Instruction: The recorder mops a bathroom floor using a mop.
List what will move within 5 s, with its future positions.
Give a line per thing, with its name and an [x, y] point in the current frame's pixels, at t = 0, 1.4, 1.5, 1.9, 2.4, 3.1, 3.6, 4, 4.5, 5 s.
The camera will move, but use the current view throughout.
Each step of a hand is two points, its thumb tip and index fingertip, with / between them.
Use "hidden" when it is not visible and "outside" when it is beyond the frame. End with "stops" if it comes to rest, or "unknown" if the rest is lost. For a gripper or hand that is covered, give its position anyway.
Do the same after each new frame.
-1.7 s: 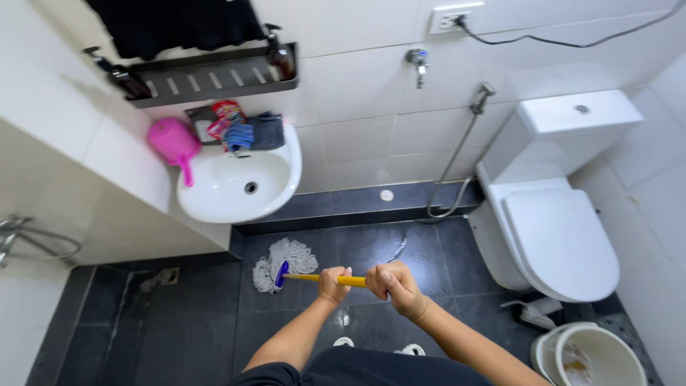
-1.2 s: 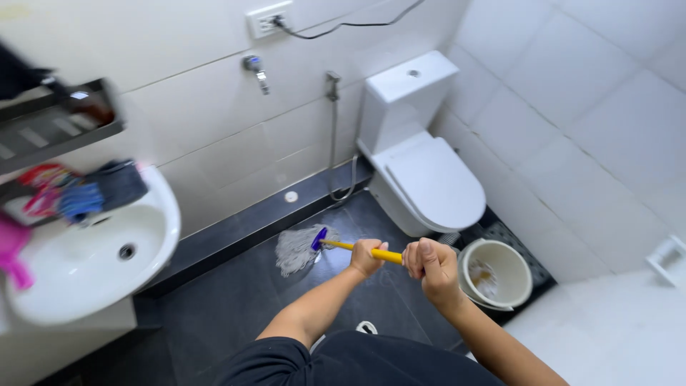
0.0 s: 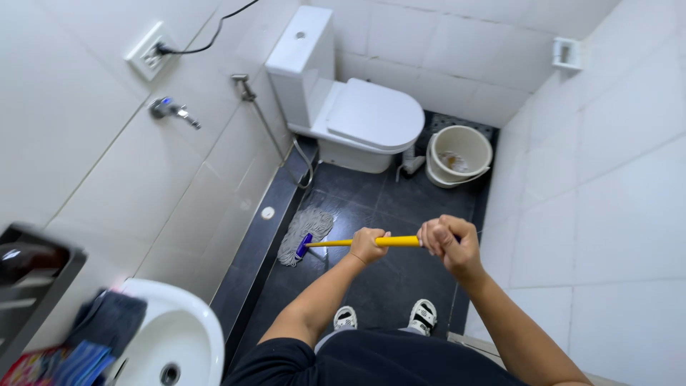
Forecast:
string mop with yellow handle: [330, 243] [377, 338] [382, 354] [349, 294] [367, 341] [368, 373] [359, 332] [357, 339] [361, 363] [349, 338]
left hand: [390, 232]/[381, 242] outside/[415, 381] outside [361, 347]/[369, 340] outside outside outside outside outside outside
right hand: [439, 224]/[446, 248] outside outside outside outside outside outside outside outside outside

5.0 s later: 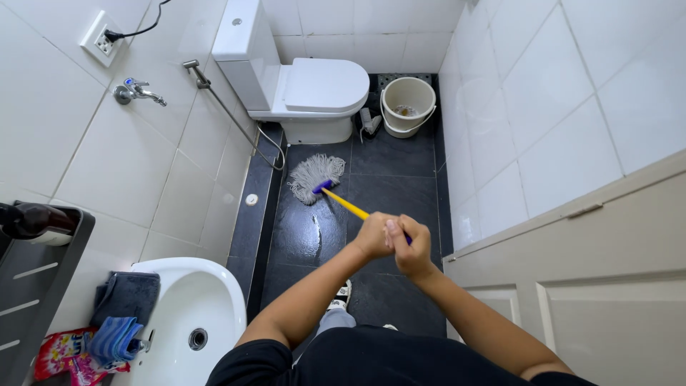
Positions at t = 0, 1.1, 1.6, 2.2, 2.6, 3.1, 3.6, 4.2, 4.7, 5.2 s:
string mop with yellow handle: [338, 198] [335, 198] [349, 206] [326, 186] [321, 166] [320, 170] [322, 163] [355, 172] [359, 173] [361, 170]
left hand: [404, 231]/[400, 232] [409, 229]/[418, 214] [447, 265]/[443, 262] [388, 246]/[390, 210] [371, 155]/[374, 174] [365, 190]/[363, 198] [382, 195]/[379, 208] [408, 201]/[406, 214] [420, 207]/[415, 219] [423, 204]/[415, 218]
right hand: [391, 220]/[392, 238] [394, 209]/[390, 194] [445, 245]/[438, 241] [383, 231]/[373, 228] [362, 167]/[361, 171] [361, 200]/[359, 203] [380, 207]/[375, 208] [412, 213]/[406, 212] [424, 218]/[418, 219] [428, 216]/[425, 221]

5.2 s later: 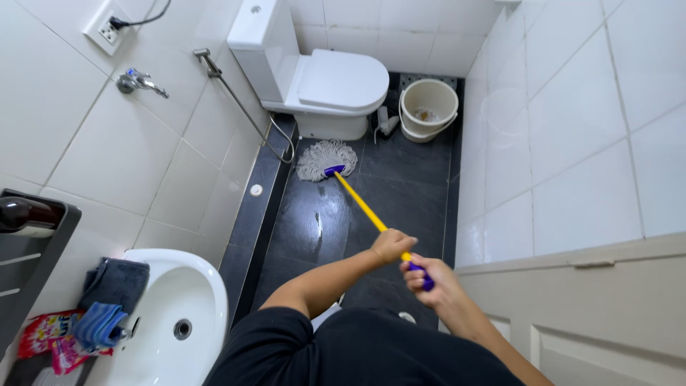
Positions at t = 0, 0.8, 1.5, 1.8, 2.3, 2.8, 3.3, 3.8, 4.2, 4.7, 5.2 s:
string mop with yellow handle: [354, 195] [370, 204] [381, 189] [385, 200] [388, 202] [394, 196] [422, 203] [433, 224] [439, 220] [445, 200] [456, 203]
left hand: [414, 238]/[405, 250] [419, 246]/[413, 256] [419, 226]/[413, 235] [428, 244]/[423, 255] [430, 252]/[428, 250] [424, 236]/[419, 247] [466, 264]/[457, 271] [476, 284]/[463, 293] [478, 284]/[468, 292] [459, 255]/[452, 255] [473, 241]/[465, 250]
right hand: [415, 255]/[410, 261] [418, 265]/[413, 259] [416, 241]/[413, 245] [427, 264]/[422, 263] [431, 259]/[420, 261] [426, 261]/[422, 253] [467, 287]/[464, 277] [479, 313]/[476, 303] [477, 307]/[477, 300] [455, 267]/[459, 264] [468, 256]/[471, 253]

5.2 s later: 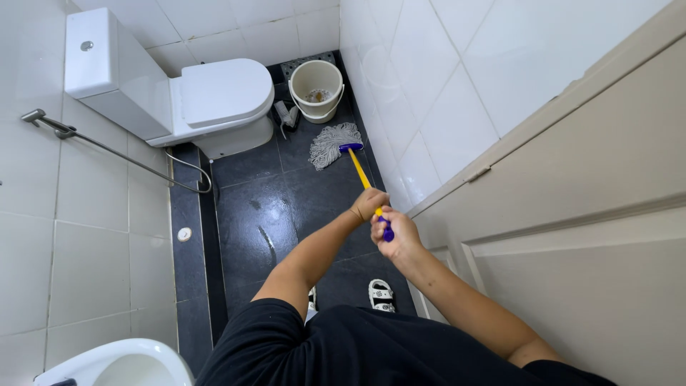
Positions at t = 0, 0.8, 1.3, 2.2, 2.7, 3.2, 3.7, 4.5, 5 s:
string mop with yellow handle: [358, 168] [312, 214] [221, 252] [177, 190] [213, 227] [206, 178] [199, 122] [188, 296] [206, 224]
left hand: [388, 196]/[385, 206] [357, 241]/[357, 256] [278, 244]/[281, 251] [230, 135]/[228, 145] [215, 180]/[218, 188] [227, 139]/[229, 141] [244, 95]/[246, 97] [194, 243]/[199, 248] [230, 175]/[234, 180]
right hand: [384, 212]/[385, 208] [351, 270]/[350, 267] [274, 264]/[264, 257] [172, 72]/[191, 86] [162, 110]/[182, 108] [190, 38]/[214, 60] [222, 6]/[242, 25] [118, 189]/[146, 186] [185, 86]/[208, 98]

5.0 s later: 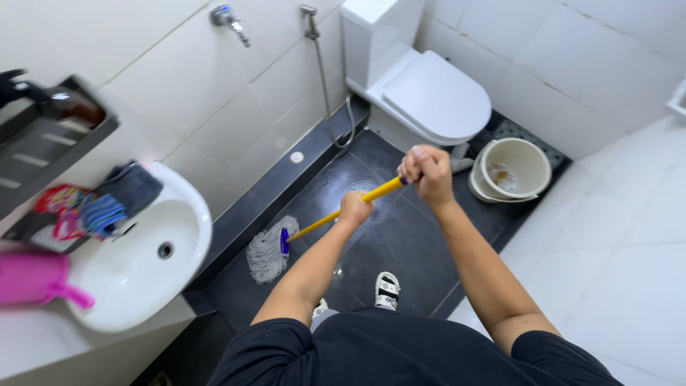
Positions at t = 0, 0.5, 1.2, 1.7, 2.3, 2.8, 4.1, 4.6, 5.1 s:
string mop with yellow handle: [314, 226] [397, 170] [279, 222] [294, 262] [448, 323] [352, 246] [465, 333] [467, 304] [430, 263]
left hand: [369, 197]/[368, 202] [453, 175]/[449, 177] [347, 220]/[346, 221] [380, 268]/[372, 271] [476, 366]/[475, 361] [411, 291]/[414, 285] outside/[437, 382] [443, 349]/[440, 339] [460, 311]/[461, 308]
right hand: [416, 149]/[420, 174] [517, 141]/[510, 168] [331, 220]/[337, 244] [402, 308]/[393, 333] outside [449, 341]/[432, 356] outside outside [504, 368]/[485, 375]

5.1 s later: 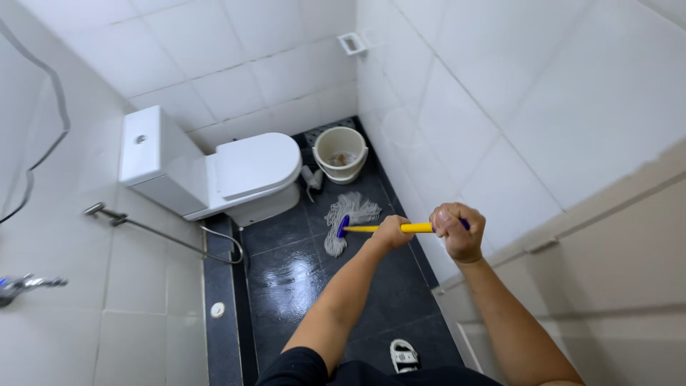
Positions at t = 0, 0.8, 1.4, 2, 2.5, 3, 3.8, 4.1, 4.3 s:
string mop with yellow handle: [362, 228] [274, 256] [414, 215] [385, 243] [295, 285] [312, 280] [429, 208] [417, 198] [408, 188]
left hand: [413, 232]/[411, 231] [328, 241]/[325, 245] [447, 243]/[449, 239] [433, 251]/[423, 252] [343, 269]/[338, 265] [391, 248]/[383, 251] [503, 235]/[496, 229] [469, 227]/[459, 226] [459, 196]/[455, 192]
right hand: [445, 212]/[446, 227] [345, 226]/[351, 242] [505, 242]/[500, 259] [469, 262]/[474, 280] [362, 265]/[372, 279] [388, 243]/[391, 260] [523, 221]/[515, 235] [476, 218]/[472, 230] [454, 181]/[452, 180]

